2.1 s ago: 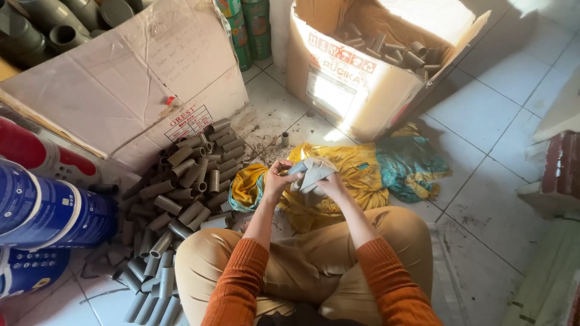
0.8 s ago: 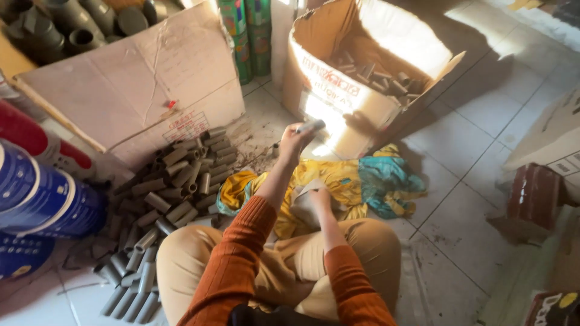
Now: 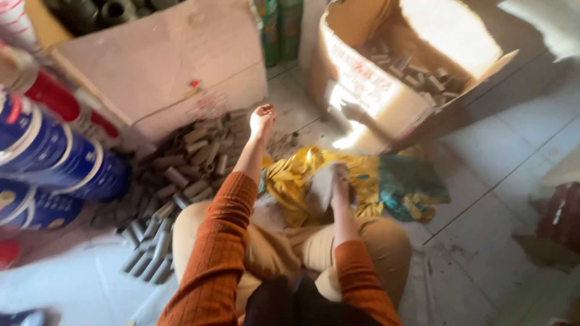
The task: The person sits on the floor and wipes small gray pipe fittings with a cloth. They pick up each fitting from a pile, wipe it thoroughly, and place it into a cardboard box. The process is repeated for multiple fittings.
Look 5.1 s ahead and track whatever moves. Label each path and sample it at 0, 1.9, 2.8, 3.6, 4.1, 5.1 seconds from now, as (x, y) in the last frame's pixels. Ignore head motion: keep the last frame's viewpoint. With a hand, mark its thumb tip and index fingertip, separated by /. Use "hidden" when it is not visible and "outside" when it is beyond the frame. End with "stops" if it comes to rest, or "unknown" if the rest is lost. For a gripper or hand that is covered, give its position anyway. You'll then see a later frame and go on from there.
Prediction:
beige cloth: (324, 187) (341, 183) stops
yellow and teal cloth: (349, 184) (240, 187) (257, 171) (270, 169) (277, 173) (256, 160)
small gray pipe fitting: hidden hidden (236, 156) (242, 180) (245, 182) (249, 171)
left hand: (275, 112)/(272, 105) (176, 156)/(177, 154) (234, 155)/(230, 157) (250, 174)/(241, 176) (252, 179)/(239, 179) (246, 166)/(243, 167)
right hand: (334, 170)/(339, 174) (264, 191)/(258, 187) (263, 161)/(261, 165) (249, 186)/(247, 178) (257, 188)/(255, 176) (256, 169)/(261, 160)

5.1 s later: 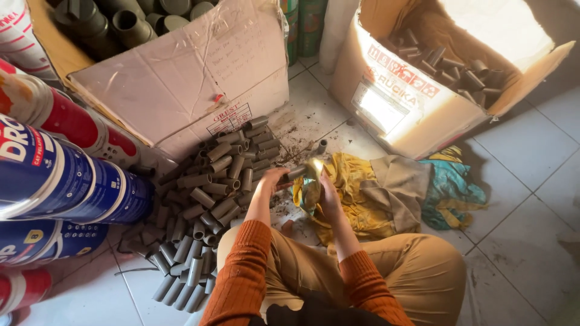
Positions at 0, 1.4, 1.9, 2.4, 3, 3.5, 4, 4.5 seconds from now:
yellow and teal cloth: (344, 195) (344, 187) (345, 188) (343, 193) (340, 193) (332, 190) (332, 192) (333, 183)
small gray pipe fitting: (294, 175) (284, 163) (293, 158) (293, 163) (290, 165) (297, 188) (319, 188) (343, 188)
left hand: (291, 171)/(286, 170) (286, 160)/(279, 160) (290, 156)/(286, 148) (297, 161)/(287, 156) (285, 170)/(294, 157) (307, 193)/(296, 192) (219, 158)/(208, 145) (289, 157)/(280, 161)
right hand: (310, 179)/(312, 167) (301, 168)/(308, 166) (302, 173)/(304, 164) (293, 180)/(295, 175) (301, 181)/(298, 169) (306, 151)/(314, 146) (311, 158)/(320, 154) (290, 156)/(286, 152)

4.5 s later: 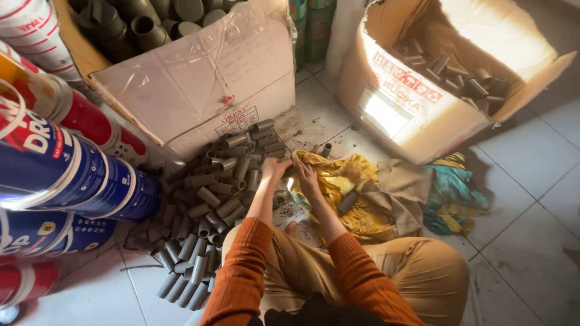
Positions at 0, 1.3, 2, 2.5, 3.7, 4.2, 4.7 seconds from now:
small gray pipe fitting: (287, 163) (291, 165) (304, 180) (290, 167) (296, 172) (305, 175) (302, 171)
left hand: (297, 165)/(288, 168) (298, 163)/(290, 157) (311, 179)/(307, 172) (290, 160)/(283, 160) (298, 161)/(297, 159) (301, 181)/(304, 174) (292, 162)/(281, 169)
right hand: (298, 164)/(294, 160) (316, 162)/(316, 160) (312, 163)/(320, 157) (298, 198)/(297, 190) (301, 185)/(307, 182) (311, 188)/(312, 186) (298, 181)/(304, 163)

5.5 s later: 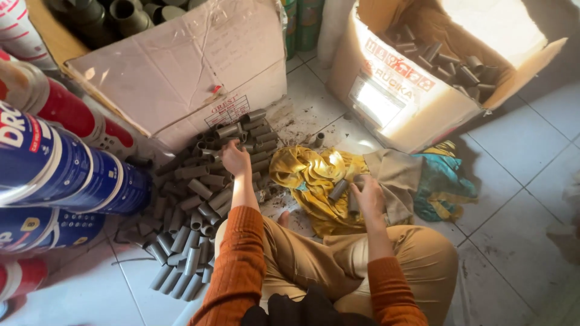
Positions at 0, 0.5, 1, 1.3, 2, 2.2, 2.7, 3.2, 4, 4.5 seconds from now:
yellow and teal cloth: (322, 187) (332, 186) (331, 184) (330, 185) (334, 183) stops
small gray pipe fitting: hidden hidden (267, 140) (280, 150) (298, 149) (300, 148) (282, 149) (287, 152) (292, 155) (301, 154)
left hand: (244, 149)/(239, 144) (231, 152)/(234, 148) (264, 143)/(259, 141) (291, 152)/(287, 149) (286, 148)/(287, 157) (288, 150)/(292, 158) (280, 144)/(271, 146) (286, 149)/(280, 145) (287, 163)/(293, 151) (277, 144)/(276, 149)
right hand: (348, 186)/(358, 179) (294, 157)/(294, 157) (288, 149)/(285, 144) (292, 150)/(289, 146) (311, 143)/(312, 139) (298, 154)/(302, 144) (294, 156)/(301, 151) (292, 171)/(295, 168) (294, 165)/(296, 160) (302, 166)/(305, 153)

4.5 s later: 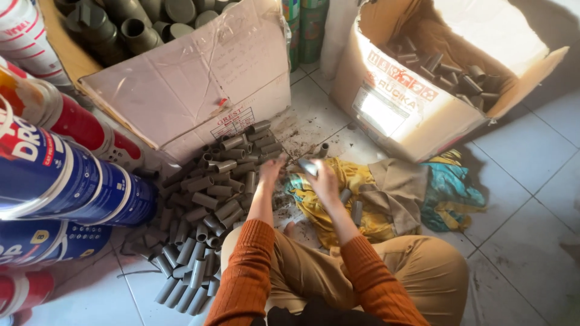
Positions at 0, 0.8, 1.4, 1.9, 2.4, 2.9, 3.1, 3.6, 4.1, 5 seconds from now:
yellow and teal cloth: (343, 197) (339, 200) (332, 195) (331, 195) (331, 193) (336, 193) (337, 191) (335, 191) (338, 190) (401, 217)
small gray pipe fitting: (308, 168) (364, 216) stops
small gray pipe fitting: hidden (237, 143) (286, 155) (293, 170) (289, 158) (287, 160) (287, 156) (293, 163) (289, 161) (283, 167)
left hand: (283, 157)/(281, 162) (245, 143)/(239, 142) (281, 155)/(277, 156) (290, 160)/(288, 164) (295, 160)/(286, 150) (297, 162)/(290, 148) (287, 154)/(281, 144) (291, 161)/(286, 161) (293, 170)/(289, 157) (285, 160)/(272, 160)
right hand: (307, 179)/(310, 166) (303, 167)/(304, 166) (315, 152)/(316, 147) (308, 144)/(312, 145) (296, 160)/(298, 155) (295, 160)/(297, 157) (307, 156)/(308, 154) (297, 188)/(298, 181) (296, 163)/(310, 148) (369, 188)/(370, 187)

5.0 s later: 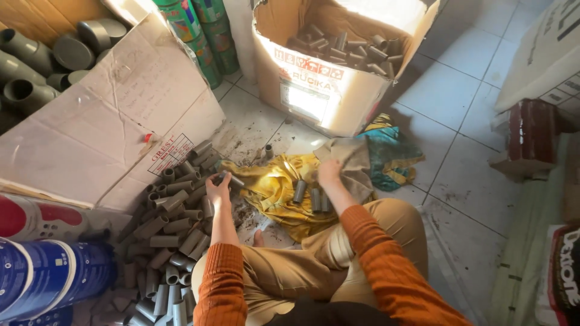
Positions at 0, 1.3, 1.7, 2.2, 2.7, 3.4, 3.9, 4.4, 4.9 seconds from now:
beige cloth: (349, 165) (324, 191) (318, 195) (323, 194) (336, 189) (321, 195) (321, 197) (328, 198) (337, 194)
small gray pipe fitting: (232, 180) (299, 193) (301, 193) (304, 192) (319, 180) (310, 186) (301, 190) (314, 189) (312, 184)
left hand: (231, 173)/(219, 176) (293, 181)/(301, 185) (312, 191)/(314, 198) (312, 188)/(312, 186) (315, 188)/(316, 184) (316, 186)/(312, 175) (307, 182)/(305, 181) (325, 196)/(318, 184) (312, 190)/(297, 178)
right hand: (322, 172)/(323, 171) (323, 187)/(319, 174) (320, 181)/(320, 181) (319, 184)/(312, 173) (339, 167)/(335, 162) (316, 181)/(316, 173) (307, 192)/(309, 176) (321, 173)/(319, 175) (348, 157)/(353, 158)

